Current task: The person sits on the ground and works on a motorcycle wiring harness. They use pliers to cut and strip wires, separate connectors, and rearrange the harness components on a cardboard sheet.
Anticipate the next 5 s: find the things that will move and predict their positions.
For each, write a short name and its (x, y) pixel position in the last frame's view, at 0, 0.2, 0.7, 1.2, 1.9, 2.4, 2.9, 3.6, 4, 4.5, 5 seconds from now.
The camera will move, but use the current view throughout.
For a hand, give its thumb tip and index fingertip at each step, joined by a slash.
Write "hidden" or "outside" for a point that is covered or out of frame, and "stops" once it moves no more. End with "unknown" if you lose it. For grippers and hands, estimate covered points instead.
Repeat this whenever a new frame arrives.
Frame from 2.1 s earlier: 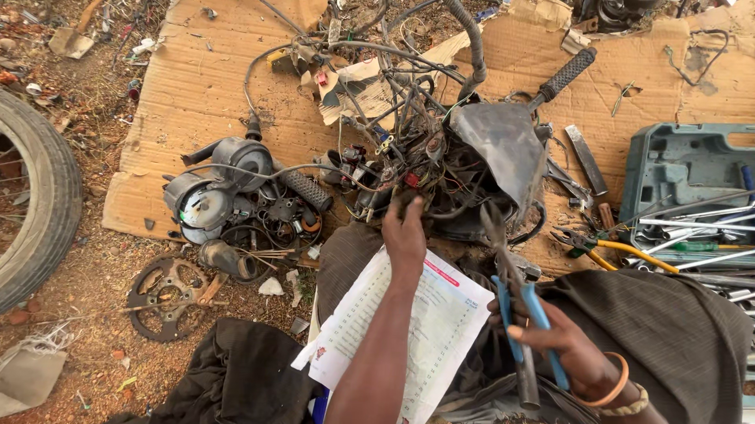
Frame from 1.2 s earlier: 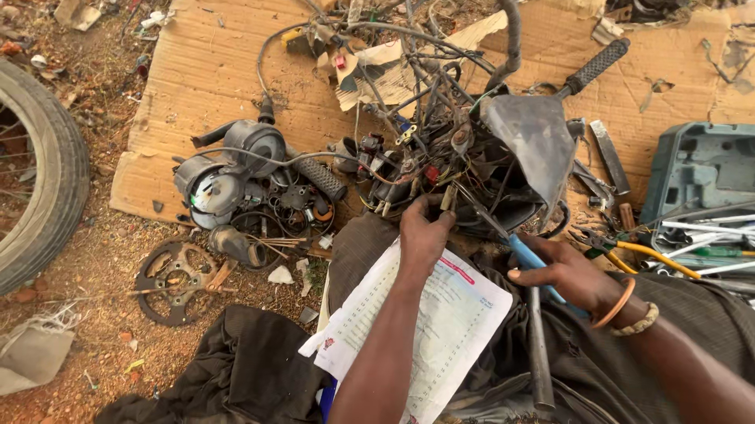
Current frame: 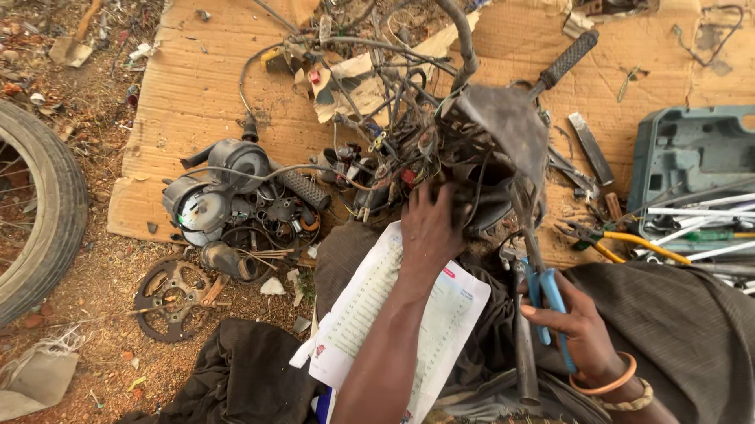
blue-handled cutting pliers: (538, 273) (527, 266) (517, 265) (481, 248) (474, 237) (478, 241) (509, 238) (479, 237) (482, 230) (483, 236) (487, 239)
tangled wiring harness with black headlight housing: (462, 141) (456, 140) (457, 146) (454, 154) (445, 148) (444, 155) (445, 153) (441, 155) (445, 154) stops
left hand: (466, 210)/(451, 182) (454, 195)/(436, 193) (438, 208)/(426, 194) (445, 218)/(425, 205) (443, 221)/(420, 218) (443, 232)/(422, 231) (423, 214)/(415, 205) (415, 221)/(418, 222) (419, 219)/(404, 219) (423, 219)/(423, 222) (427, 220)/(407, 219)
right hand: (530, 308)/(525, 283) (519, 309)/(517, 277) (514, 313)/(507, 283) (501, 294)/(517, 239) (493, 269)/(506, 215) (505, 271)/(505, 222) (507, 274)/(531, 228) (497, 271)/(518, 258) (499, 260)/(517, 252) (497, 267)/(525, 262) (500, 272)/(515, 255)

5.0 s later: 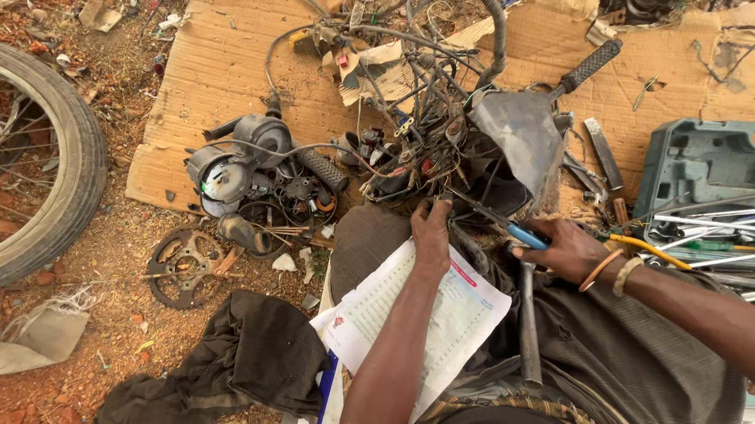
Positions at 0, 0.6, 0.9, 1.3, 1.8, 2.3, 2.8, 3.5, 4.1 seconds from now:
blue-handled cutting pliers: (505, 224) (510, 220) (507, 220) (528, 209) (528, 213) (536, 208) (526, 204) (537, 231) (590, 259)
tangled wiring harness with black headlight housing: (474, 141) (476, 141) (480, 139) (484, 136) (485, 133) (482, 135) (480, 136) (484, 137) (514, 138)
short black cable with connector: hidden hidden hidden hidden hidden hidden (469, 232) (481, 233) (457, 217)
left hand: (450, 202)/(427, 202) (449, 197)/(436, 197) (450, 197)/(452, 198) (466, 195)/(454, 189) (470, 196)/(463, 192) (463, 200)/(468, 200) (449, 196)/(461, 194) (486, 207)/(489, 220) (502, 211)/(497, 200)
right hand: (516, 254)/(528, 241) (522, 243)/(532, 241) (517, 248)/(523, 241) (547, 231)/(548, 209) (538, 233)/(547, 216) (555, 235)/(558, 216) (542, 224)/(548, 208) (544, 248)/(549, 246) (605, 286)/(592, 269)

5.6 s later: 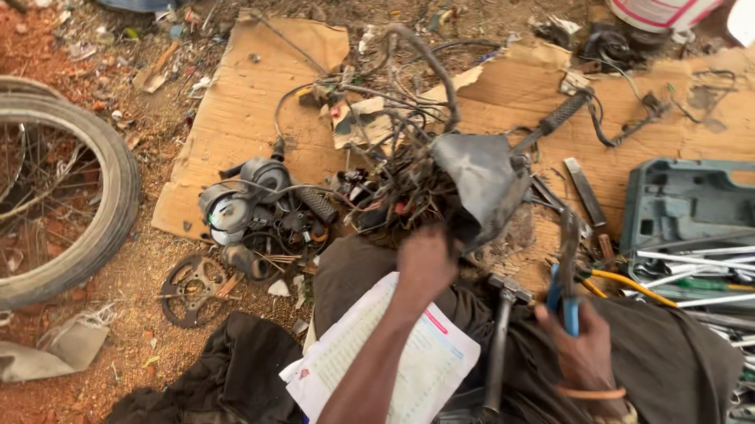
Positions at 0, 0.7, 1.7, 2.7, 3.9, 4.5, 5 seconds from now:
blue-handled cutting pliers: (566, 278) (415, 133) (407, 118) (413, 131) (534, 102) (502, 112) (474, 102)
tangled wiring harness with black headlight housing: (442, 186) (408, 161) (405, 164) (401, 169) (454, 172) (429, 175) (412, 180)
left hand: (459, 243)/(446, 228) (411, 184)/(402, 189) (402, 198)/(388, 189) (375, 230)/(362, 237) (449, 186)/(426, 172) (413, 181)/(414, 187) (397, 188)/(401, 188)
right hand: (538, 310)/(549, 297) (429, 162)/(438, 109) (423, 145)/(431, 96) (434, 164)/(440, 113) (518, 132)/(538, 79) (498, 148)/(525, 97) (475, 143)/(493, 97)

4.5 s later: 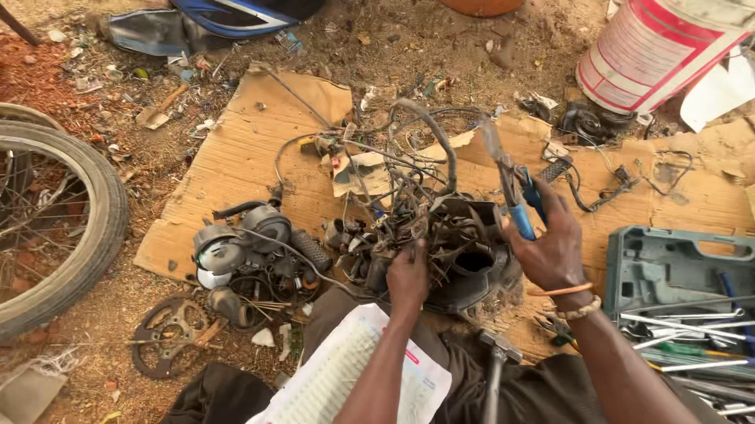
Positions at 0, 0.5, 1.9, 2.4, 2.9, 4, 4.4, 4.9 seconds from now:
blue-handled cutting pliers: (514, 191) (489, 179) (374, 271) (377, 270) (399, 270) (488, 339) (496, 344) (456, 293)
tangled wiring harness with black headlight housing: (439, 241) (422, 245) (415, 231) (419, 236) (431, 237) (450, 232) (458, 234) (462, 238)
left hand: (421, 245)/(419, 249) (405, 251)/(407, 249) (409, 271)/(393, 238) (413, 278)/(399, 248) (423, 279)/(410, 253) (444, 263)/(427, 242) (451, 271)/(440, 247) (404, 298)/(418, 264)
right hand: (511, 223)/(536, 179) (489, 217)/(507, 177) (383, 277)/(357, 282) (381, 278)/(359, 283) (402, 273)/(381, 284) (489, 360)/(464, 351) (495, 374)/(474, 361) (466, 303)/(437, 315)

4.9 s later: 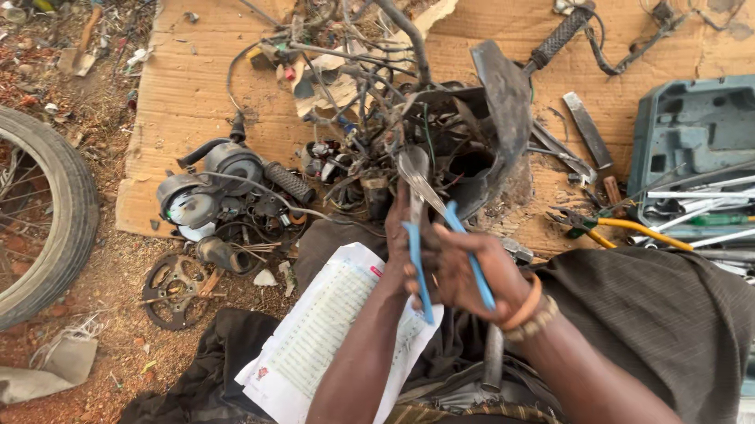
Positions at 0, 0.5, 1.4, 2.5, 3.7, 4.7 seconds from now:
blue-handled cutting pliers: (432, 217) (375, 179) (500, 305) (465, 248) (447, 224) (497, 295)
tangled wiring harness with black headlight housing: (439, 144) (404, 145) (420, 151) (420, 154) (411, 155) (431, 156)
left hand: (379, 228)/(387, 186) (364, 200)/(350, 201) (433, 220)/(423, 201) (377, 180)/(396, 188) (381, 190)/(390, 206) (410, 175)/(423, 198)
right hand: (445, 228)/(412, 246) (379, 175)/(354, 200) (495, 339)/(480, 334) (455, 282)/(467, 279) (437, 260)/(453, 262) (497, 328)/(496, 330)

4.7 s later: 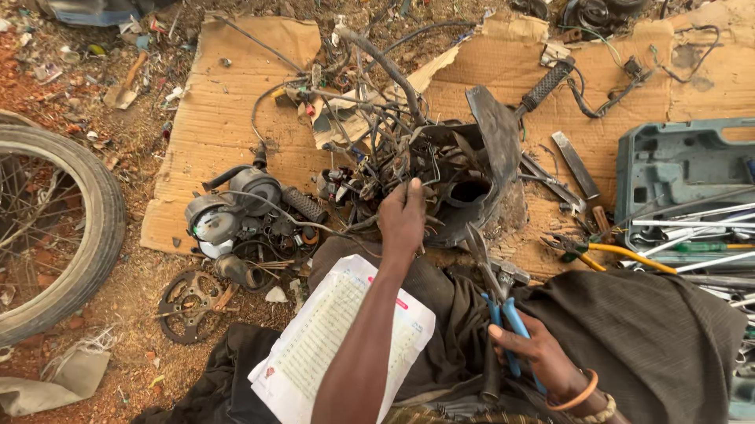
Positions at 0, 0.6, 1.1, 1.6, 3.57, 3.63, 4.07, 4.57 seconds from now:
blue-handled cutting pliers: (495, 297) (490, 285) (456, 236) (451, 216) (511, 327) (515, 323) (505, 324) (502, 311)
tangled wiring harness with black headlight housing: (436, 171) (427, 174) (420, 190) (409, 187) (431, 193) (431, 190) (426, 199) (426, 179)
left hand: (418, 188)/(429, 209) (428, 209)/(427, 217) (412, 234)/(415, 239) (418, 277)/(417, 281) (394, 160)/(368, 163) (405, 154)/(381, 154) (217, 104)/(241, 106) (5, 226)/(13, 221)
right hand: (496, 326)/(495, 330) (476, 319)/(483, 302) (444, 250)/(450, 260) (437, 223)/(439, 237) (510, 357)/(501, 351) (515, 360)/(504, 350) (506, 359)/(499, 354) (498, 342)/(492, 340)

